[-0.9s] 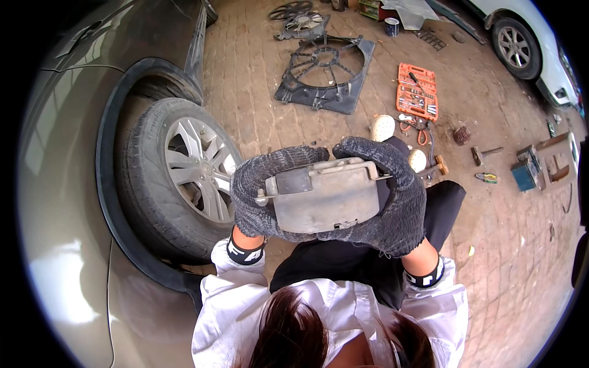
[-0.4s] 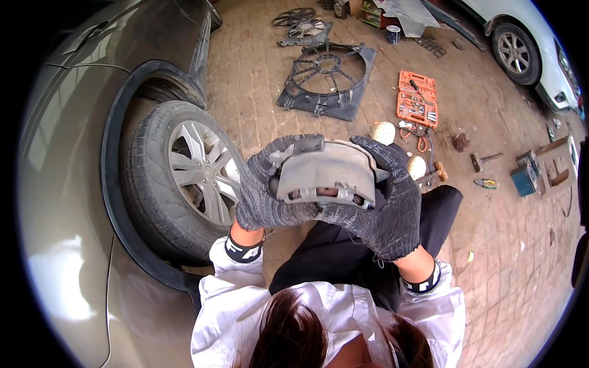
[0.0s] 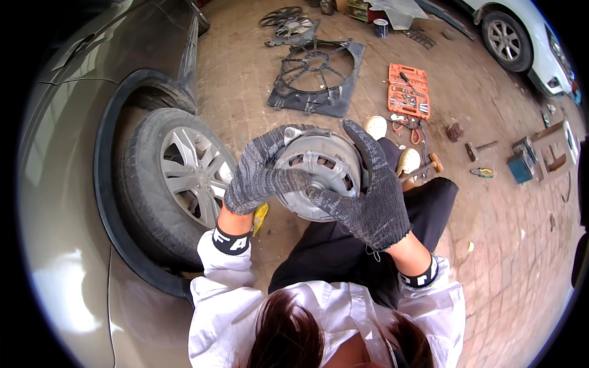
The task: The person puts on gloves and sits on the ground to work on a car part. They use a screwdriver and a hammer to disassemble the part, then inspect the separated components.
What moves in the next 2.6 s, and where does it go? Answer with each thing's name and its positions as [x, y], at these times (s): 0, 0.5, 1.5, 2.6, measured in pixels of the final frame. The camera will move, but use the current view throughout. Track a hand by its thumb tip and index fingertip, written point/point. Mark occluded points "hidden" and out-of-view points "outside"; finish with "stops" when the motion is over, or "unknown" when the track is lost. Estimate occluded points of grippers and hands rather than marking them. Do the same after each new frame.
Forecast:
round gray metal fan motor: [318, 175] [338, 158] [361, 167] hidden
left hand: [308, 184]/[306, 134] [335, 133]/[333, 109] [323, 105]/[327, 108] [365, 106]/[367, 110]
right hand: [316, 197]/[347, 128] [342, 171]/[372, 124] [374, 162]/[367, 164] [363, 164]/[360, 174]

